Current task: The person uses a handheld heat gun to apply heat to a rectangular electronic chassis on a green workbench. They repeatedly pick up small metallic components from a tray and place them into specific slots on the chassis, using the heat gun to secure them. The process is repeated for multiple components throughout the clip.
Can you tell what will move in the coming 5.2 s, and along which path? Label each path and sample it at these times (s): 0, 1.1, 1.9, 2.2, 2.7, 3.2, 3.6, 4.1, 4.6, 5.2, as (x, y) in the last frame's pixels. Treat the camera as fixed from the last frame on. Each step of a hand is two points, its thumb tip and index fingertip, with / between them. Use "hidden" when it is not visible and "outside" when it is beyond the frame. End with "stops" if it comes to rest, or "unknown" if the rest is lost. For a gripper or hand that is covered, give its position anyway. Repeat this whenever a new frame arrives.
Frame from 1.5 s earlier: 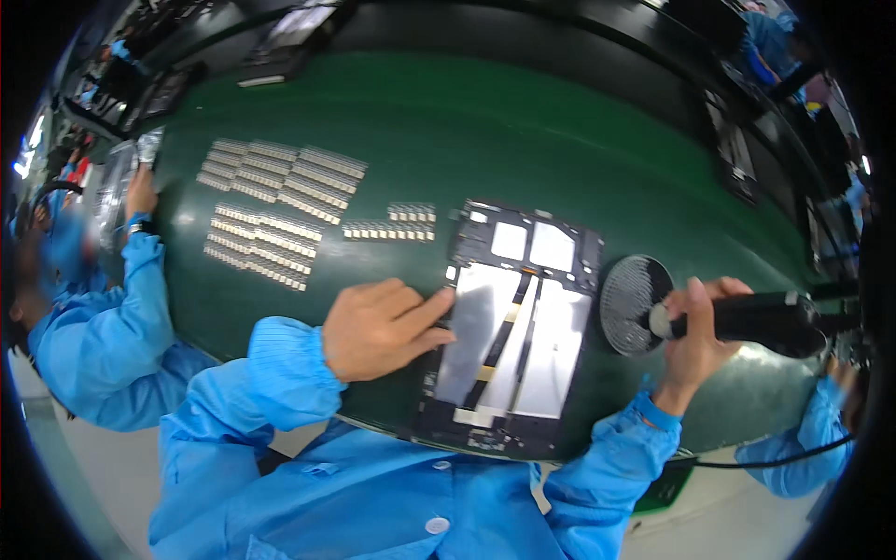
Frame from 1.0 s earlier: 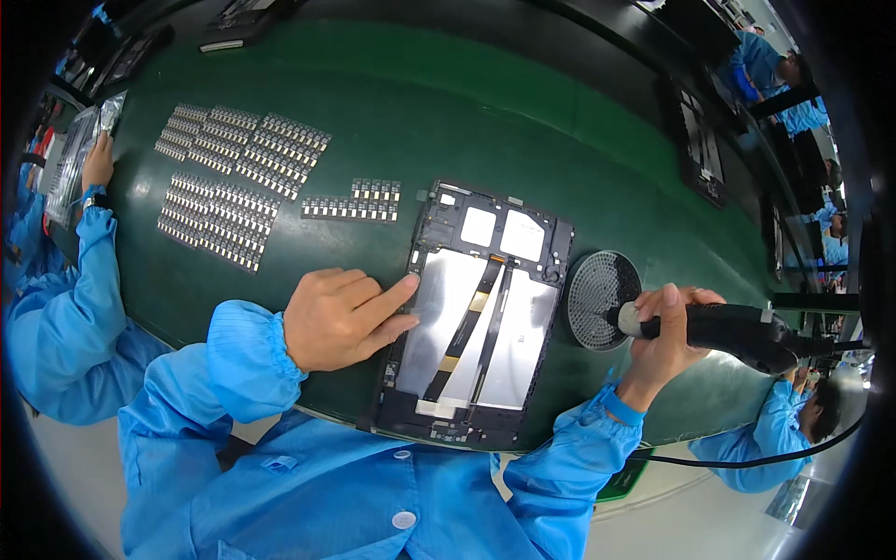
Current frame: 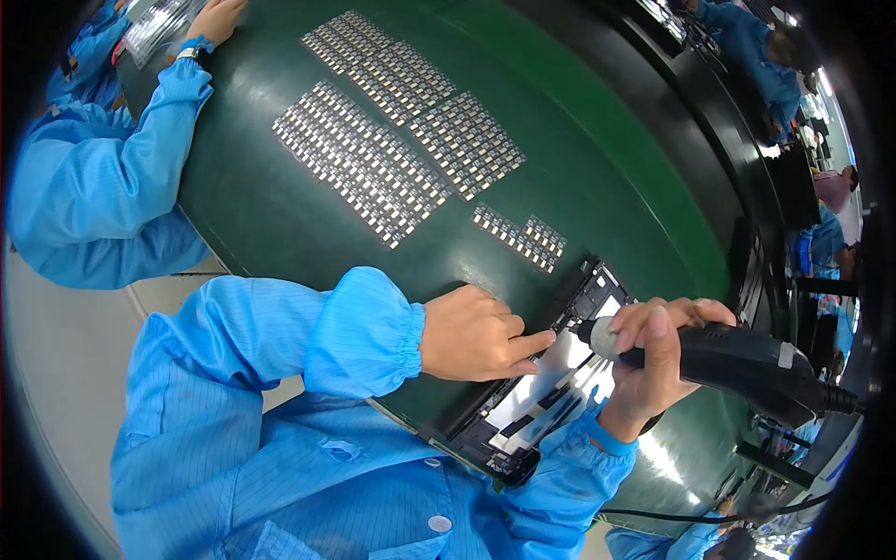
black corded electric screwdriver-style tool: (721, 363) (706, 374) (721, 476) (714, 459) (712, 456) (711, 489) (714, 406) (702, 373) (690, 391) (689, 388)
narrow strip of small metallic components: (512, 237) (512, 237) (518, 239) (491, 238) (484, 228) (516, 249) hidden hidden hidden hidden
left hand: (525, 369)/(542, 338) (527, 368)/(545, 337) (517, 252)/(533, 211) (503, 245)/(520, 209) (504, 234)/(523, 207) (522, 230)/(535, 222) (534, 248)/(541, 242) (547, 257)/(545, 251) (554, 239)/(560, 231) (552, 240)/(563, 230)
right hand: (661, 311)/(706, 296) (616, 312)/(674, 313) (708, 438)/(724, 443) (697, 418)/(716, 426) (696, 413)/(712, 423) (704, 457)/(725, 455) (630, 350)/(690, 348) (625, 325)/(677, 322) (598, 333)/(658, 335) (603, 337)/(663, 335)

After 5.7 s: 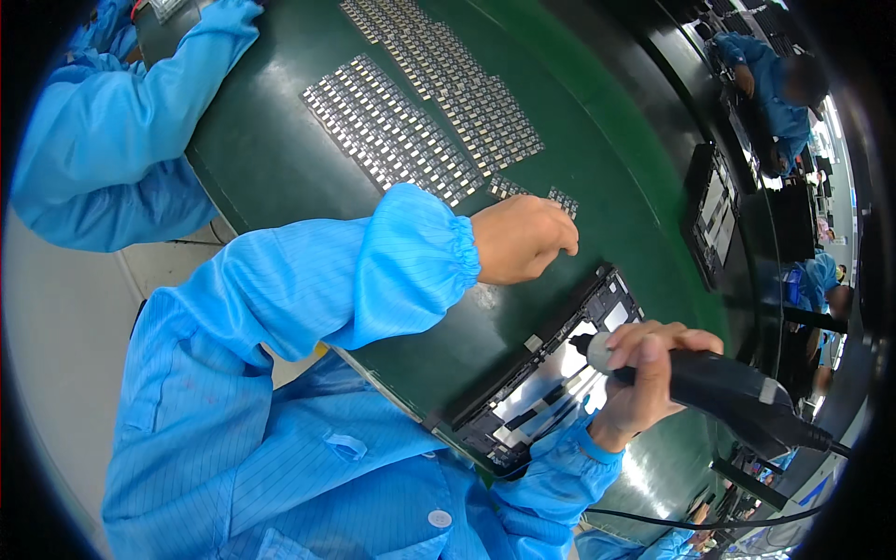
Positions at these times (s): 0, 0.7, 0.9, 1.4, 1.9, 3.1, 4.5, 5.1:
black corded electric screwdriver-style tool: (707, 385) (711, 364) (712, 364) (712, 359) (714, 359) (707, 463) (671, 457) (654, 430)
black tablet chassis with silver panels: (549, 378) (549, 378) (549, 378) (549, 378) (549, 378) (567, 378) (736, 273) (736, 273)
left hand: (552, 247)/(567, 249) (550, 249)/(563, 248) (550, 250)/(565, 248) (550, 250)/(564, 248) (550, 251)/(564, 249) (449, 431)/(482, 423) (567, 409)/(574, 398) (589, 342)/(607, 338)
right hand: (650, 333)/(695, 333) (668, 315)/(711, 304) (665, 317)/(711, 308) (669, 314)/(712, 300) (674, 316)/(714, 302) (706, 469)/(723, 412) (662, 473)/(672, 421) (637, 431)/(654, 404)

